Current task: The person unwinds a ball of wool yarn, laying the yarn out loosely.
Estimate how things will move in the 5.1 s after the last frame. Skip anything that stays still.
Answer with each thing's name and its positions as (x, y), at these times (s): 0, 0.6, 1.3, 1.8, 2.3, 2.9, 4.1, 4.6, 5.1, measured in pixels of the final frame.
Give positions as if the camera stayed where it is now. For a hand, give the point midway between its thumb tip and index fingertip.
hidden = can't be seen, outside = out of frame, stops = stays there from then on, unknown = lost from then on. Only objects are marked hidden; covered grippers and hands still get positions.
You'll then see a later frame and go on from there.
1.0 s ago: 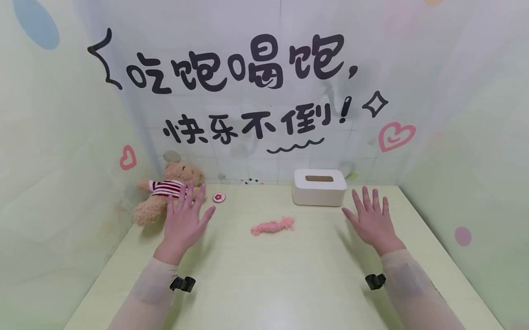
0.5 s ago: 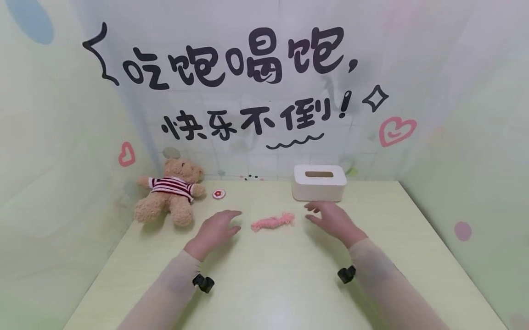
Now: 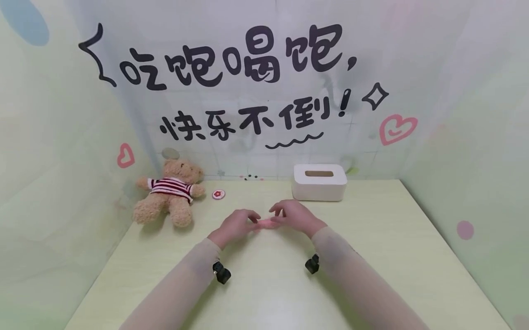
pink wool yarn bundle: (268, 224) (269, 224) (269, 219) (270, 218) (259, 208) (246, 210) (237, 211) (254, 204) (260, 202)
left hand: (261, 224) (267, 226) (264, 218) (262, 217) (249, 209) (234, 208) (224, 208) (242, 205) (250, 205)
right hand: (272, 218) (275, 223) (276, 219) (280, 215) (293, 216) (325, 216) (384, 230) (304, 223) (267, 215)

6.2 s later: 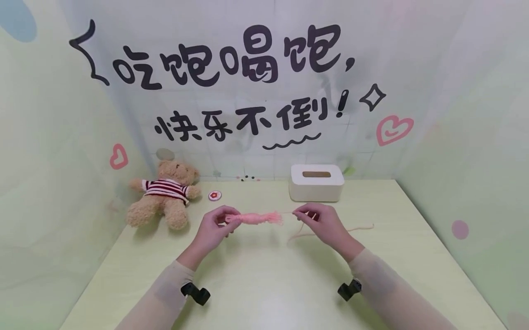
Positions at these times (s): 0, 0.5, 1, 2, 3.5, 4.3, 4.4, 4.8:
pink wool yarn bundle: (253, 218) (243, 218) (237, 220) (235, 217) (245, 217) (229, 213) stops
left hand: (240, 218) (230, 218) (224, 219) (223, 216) (233, 215) (217, 211) stops
right hand: (296, 216) (329, 219) (358, 221) (370, 220) (317, 214) (372, 215) (379, 216) (389, 218)

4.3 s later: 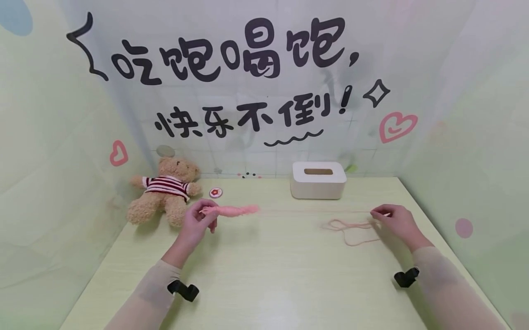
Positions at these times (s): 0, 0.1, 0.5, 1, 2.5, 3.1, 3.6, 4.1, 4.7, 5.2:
pink wool yarn bundle: (231, 211) (229, 211) (230, 208) (247, 210) (246, 214) (229, 209) (217, 202) (238, 209) (257, 208) (252, 216)
left hand: (218, 209) (216, 208) (216, 207) (233, 212) (231, 214) (214, 208) (204, 203) (224, 209) (243, 213) (240, 214)
right hand: (374, 213) (382, 214) (392, 216) (324, 215) (311, 215) (352, 212) (377, 213) (356, 203) (282, 223) (296, 211)

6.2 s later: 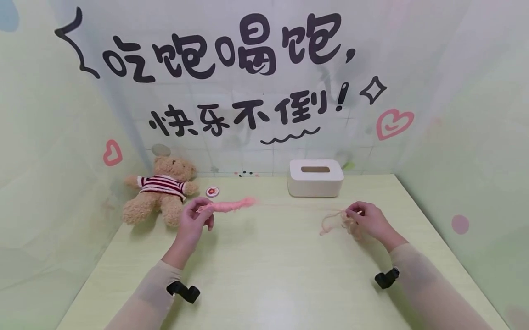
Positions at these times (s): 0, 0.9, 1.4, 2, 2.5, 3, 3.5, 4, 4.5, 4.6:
pink wool yarn bundle: (229, 206) (248, 205) (250, 205) (241, 209) (228, 209) (220, 208) (243, 204) (250, 204) (243, 206) (243, 208)
left hand: (212, 205) (233, 207) (237, 208) (228, 209) (215, 208) (205, 206) (228, 207) (236, 207) (230, 206) (229, 206)
right hand: (349, 214) (298, 219) (276, 212) (306, 206) (338, 216) (357, 218) (314, 218) (267, 212) (285, 209) (290, 208)

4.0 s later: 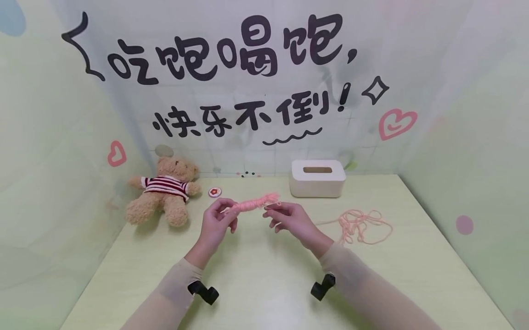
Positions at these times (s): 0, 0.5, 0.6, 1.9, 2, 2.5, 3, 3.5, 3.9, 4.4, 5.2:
pink wool yarn bundle: (251, 204) (245, 207) (245, 208) (227, 202) (234, 202) (252, 205) (249, 205) (245, 210) (235, 208) (220, 203) (244, 206)
left hand: (237, 207) (231, 206) (231, 207) (214, 204) (220, 205) (235, 209) (234, 209) (230, 208) (221, 207) (205, 203) (231, 209)
right hand: (268, 212) (287, 209) (291, 208) (346, 203) (338, 203) (277, 211) (277, 223) (297, 225) (323, 213) (344, 209) (307, 208)

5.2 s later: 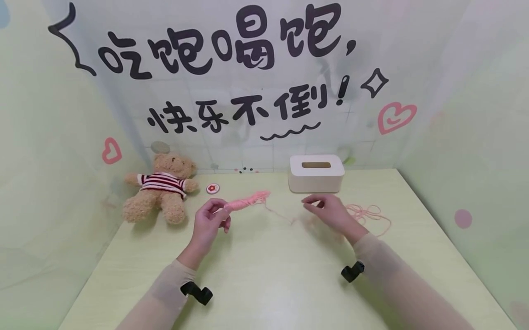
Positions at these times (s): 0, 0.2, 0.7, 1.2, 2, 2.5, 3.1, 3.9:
pink wool yarn bundle: (242, 204) (247, 203) (248, 201) (239, 208) (210, 196) (235, 201) (252, 206) (236, 209)
left hand: (229, 206) (233, 207) (235, 208) (226, 207) (193, 197) (221, 205) (240, 211) (222, 211)
right hand: (306, 204) (282, 209) (271, 212) (303, 200) (349, 206) (312, 209) (264, 216) (306, 202)

